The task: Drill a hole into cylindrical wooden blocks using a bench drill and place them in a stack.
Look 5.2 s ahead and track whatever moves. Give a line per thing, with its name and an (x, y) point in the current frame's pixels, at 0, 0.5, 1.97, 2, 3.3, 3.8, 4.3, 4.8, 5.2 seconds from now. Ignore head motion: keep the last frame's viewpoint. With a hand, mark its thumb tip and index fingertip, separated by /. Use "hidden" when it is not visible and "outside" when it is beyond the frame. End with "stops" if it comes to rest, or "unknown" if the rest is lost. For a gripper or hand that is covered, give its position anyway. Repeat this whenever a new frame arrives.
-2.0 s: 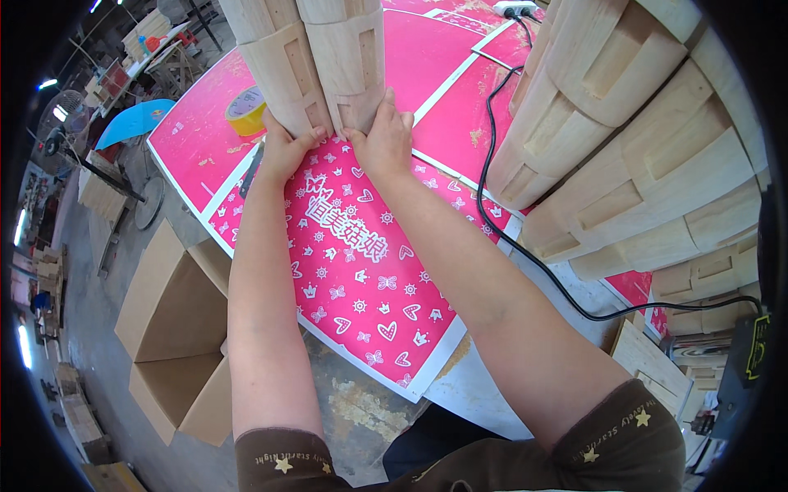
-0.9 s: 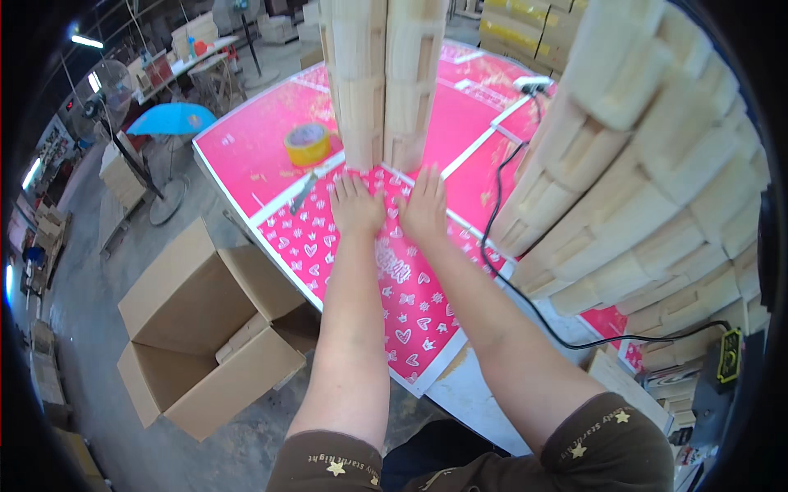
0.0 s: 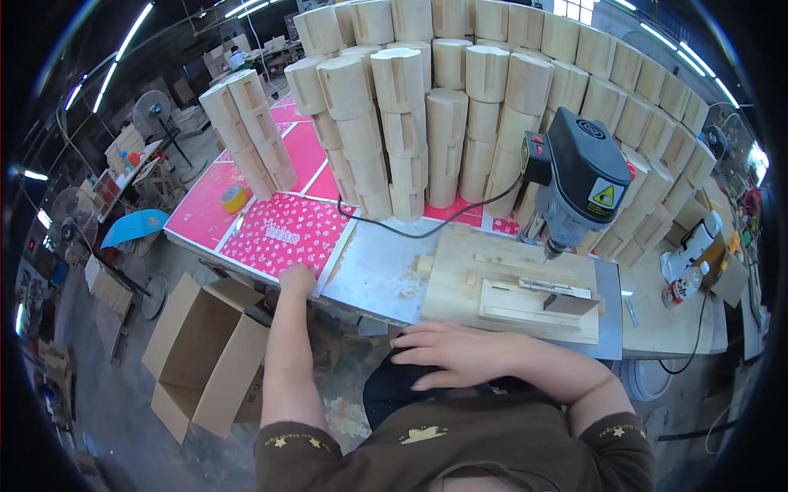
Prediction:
grooved cylindrical wooden block: hidden hidden hidden hidden (471, 269) (488, 294) (526, 299) (521, 277) (513, 279)
wooden drilling jig with guide arm: (542, 304) (542, 304) (540, 309) (538, 308) (539, 302) (545, 309) (554, 310) (552, 289) (548, 289)
left hand: (313, 270)/(301, 269) (346, 107)/(305, 91) (284, 65)/(275, 73) (281, 52)/(267, 62) (454, 290)/(461, 236) (480, 304)/(486, 271) (511, 327)/(498, 291) (501, 306)/(495, 268) (491, 306)/(486, 276)
right hand: (420, 385)/(399, 356) (598, 314)/(609, 292) (580, 325)/(588, 311) (579, 325)/(588, 311) (574, 308)/(579, 293) (579, 306)/(579, 292) (581, 308)/(583, 292) (572, 288)/(579, 273) (592, 269)/(599, 251)

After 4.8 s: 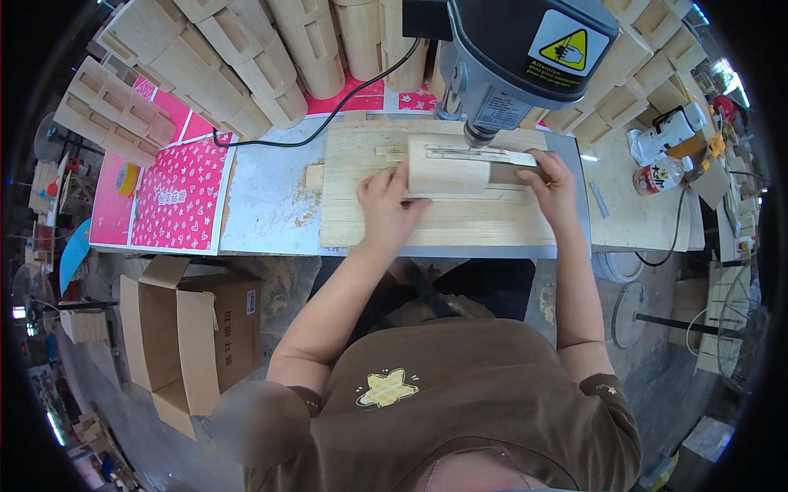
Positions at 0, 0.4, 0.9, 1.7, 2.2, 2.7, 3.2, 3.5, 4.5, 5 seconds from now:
grooved cylindrical wooden block: (448, 165) (438, 167) (432, 170) (431, 171) (463, 160) (467, 169) (464, 168) (453, 172) (352, 221) (401, 208)
wooden drilling jig with guide arm: (495, 173) (492, 171) (487, 175) (486, 175) (512, 169) (512, 176) (514, 173) (504, 181) (489, 226) (494, 211)
drill feed lever with red knob: hidden hidden (592, 84) (581, 127) (588, 92) (552, 141) (575, 57) hidden hidden hidden
left hand: (428, 204)/(409, 158) (416, 205)/(401, 169) (409, 206)/(400, 170) (411, 202)/(402, 176) (436, 198)/(426, 166) (440, 201)/(430, 167) (448, 196)/(433, 166) (434, 196)/(421, 172) (325, 219)/(322, 215) (381, 187)/(374, 203)
right hand: (521, 173)/(528, 153) (546, 152)/(555, 128) (598, 55)/(598, 62) (575, 120)/(579, 137) (597, 70)/(591, 91) (532, 168)/(534, 161) (585, 7)/(577, 13) (515, 173)/(524, 159) (537, 227)/(538, 212) (530, 208)/(530, 191)

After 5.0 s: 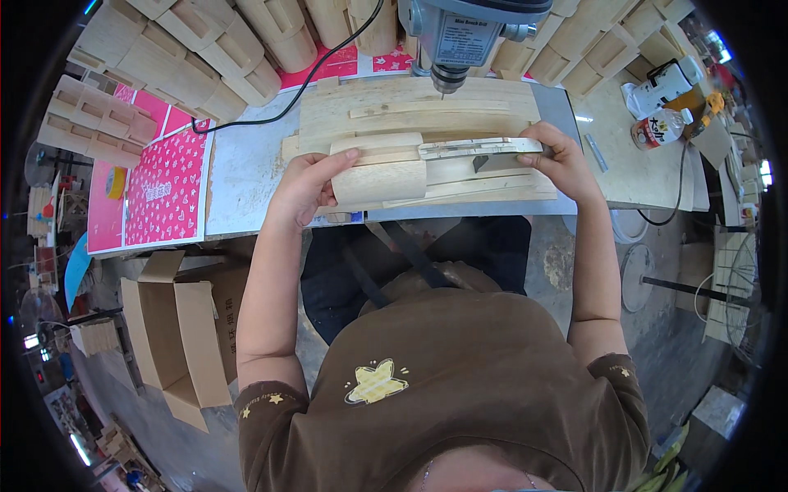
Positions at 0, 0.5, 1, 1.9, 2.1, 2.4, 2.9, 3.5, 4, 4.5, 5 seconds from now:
grooved cylindrical wooden block: (378, 170) (436, 146) (416, 122) (416, 121) (414, 123) (448, 120) (446, 122) (447, 121) (370, 137) (376, 159) (451, 130)
wooden drilling jig with guide arm: (480, 165) (492, 148) (472, 124) (475, 125) (472, 125) (503, 126) (497, 126) (503, 126) (477, 133) (468, 157) (502, 137)
left hand: (353, 149)/(350, 168) (426, 187)/(393, 138) (394, 166)/(377, 130) (394, 164)/(379, 129) (393, 165)/(378, 129) (422, 161)/(407, 126) (422, 161)/(406, 127) (431, 156)/(414, 124) (350, 167)/(340, 152) (345, 139)/(349, 156) (433, 190)/(408, 138)
right hand: (520, 160)/(518, 141) (511, 146)/(513, 127) (501, 108)/(508, 78) (511, 111)/(513, 105) (542, 98)/(542, 88) outside (517, 107)/(515, 104) outside (505, 127)/(508, 108) (495, 148)/(498, 129) (503, 138)/(509, 103)

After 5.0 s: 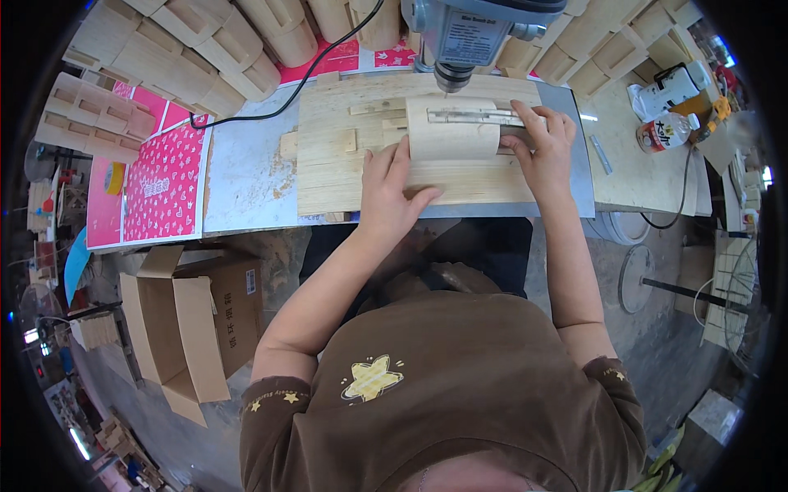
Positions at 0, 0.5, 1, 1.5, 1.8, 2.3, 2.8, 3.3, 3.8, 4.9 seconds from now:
grooved cylindrical wooden block: (453, 129) (418, 120) (416, 122) (417, 123) (435, 120) (448, 121) (442, 122) (442, 120) (337, 162) (141, 163)
wooden drilling jig with guide arm: (505, 138) (475, 125) (476, 125) (477, 127) (494, 125) (505, 127) (499, 127) (498, 125) (466, 155) (465, 163)
drill feed lever with red knob: hidden hidden (585, 20) (539, 76) (545, 71) (555, 61) (570, 44) hidden hidden hidden
left hand: (433, 190)/(410, 137) (394, 163)/(379, 128) (394, 163)/(380, 127) (393, 163)/(380, 128) (410, 158)/(398, 134) (420, 158)/(406, 126) (417, 162)/(402, 125) (419, 156)/(403, 128) (300, 152)/(301, 168) (134, 166)/(131, 162)
right hand: (506, 138)/(513, 103) (502, 101)/(525, 66) outside (525, 113)/(522, 105) outside (568, 91)/(559, 91) (586, 37)/(576, 30) (510, 93)/(516, 78) (504, 148)/(512, 127) (521, 166)/(527, 141)

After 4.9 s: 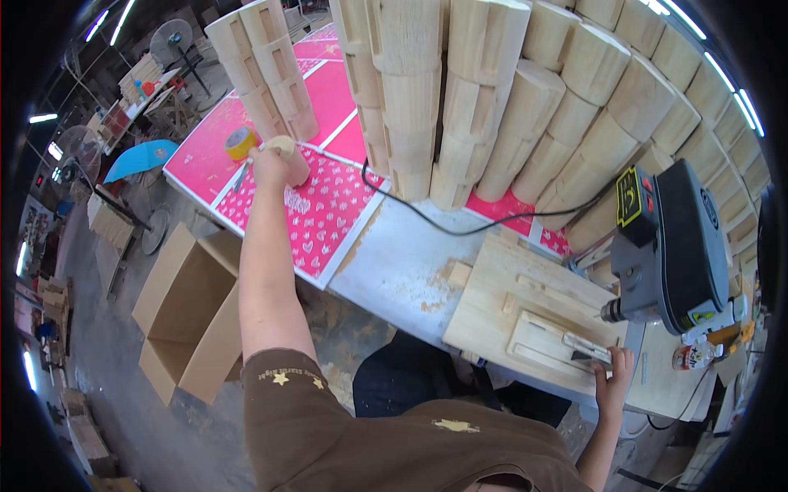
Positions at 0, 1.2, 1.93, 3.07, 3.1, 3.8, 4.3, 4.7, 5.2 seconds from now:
grooved cylindrical wooden block: hidden hidden outside (496, 319) (497, 323) (518, 327) (544, 346) (558, 343) (554, 301)
wooden drilling jig with guide arm: (561, 349) (556, 348) (555, 348) (565, 343) (565, 344) (573, 350) (578, 358) (585, 364) (587, 329)
left hand: (280, 159)/(278, 151) outside outside (513, 290)/(522, 270) (513, 302)/(523, 283) (536, 325)/(550, 311) (566, 289)/(569, 288) (538, 356)/(532, 332) (523, 332)/(527, 297)
right hand: (597, 366)/(610, 352) (584, 368)/(601, 353) (580, 367)/(598, 350) (594, 351)/(607, 335) (594, 351)/(606, 334) (596, 353)/(607, 338) (586, 358)/(598, 344) (589, 364)/(605, 350) (592, 327)/(607, 311)

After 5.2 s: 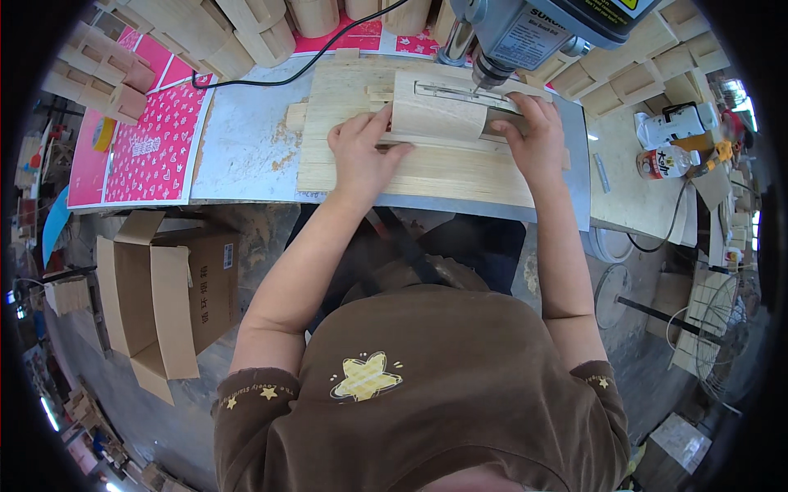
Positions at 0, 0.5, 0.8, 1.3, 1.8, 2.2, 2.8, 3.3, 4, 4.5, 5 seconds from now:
grooved cylindrical wooden block: (440, 107) (440, 108) (440, 108) (444, 110) (474, 115) (469, 117) (462, 117) (463, 117) (363, 152) (387, 146) (415, 133)
wooden drilling jig with guide arm: (492, 125) (497, 126) (498, 126) (502, 126) (530, 133) (525, 133) (520, 130) (519, 131) (470, 163) (481, 161) (488, 152)
drill feed lever with red knob: hidden hidden (644, 28) (574, 89) (584, 84) (593, 78) (631, 52) hidden hidden hidden hidden
left hand: (410, 152)/(394, 109) (404, 149)/(400, 110) (402, 149)/(396, 111) (405, 150)/(400, 112) (431, 150)/(423, 112) (434, 151)/(426, 115) (432, 151)/(423, 114) (434, 146)/(424, 119) (333, 132)/(330, 153) (367, 125)/(355, 145) (401, 149)/(389, 130)
right hand: (500, 122)/(512, 98) (657, 27)/(668, 15) (653, 5)/outside (551, 121)/(549, 107) outside (608, 106)/(592, 99) (650, 30)/(635, 30) (540, 109)/(546, 96) (511, 160)/(521, 141) (517, 159)/(527, 140) (522, 156)/(530, 133)

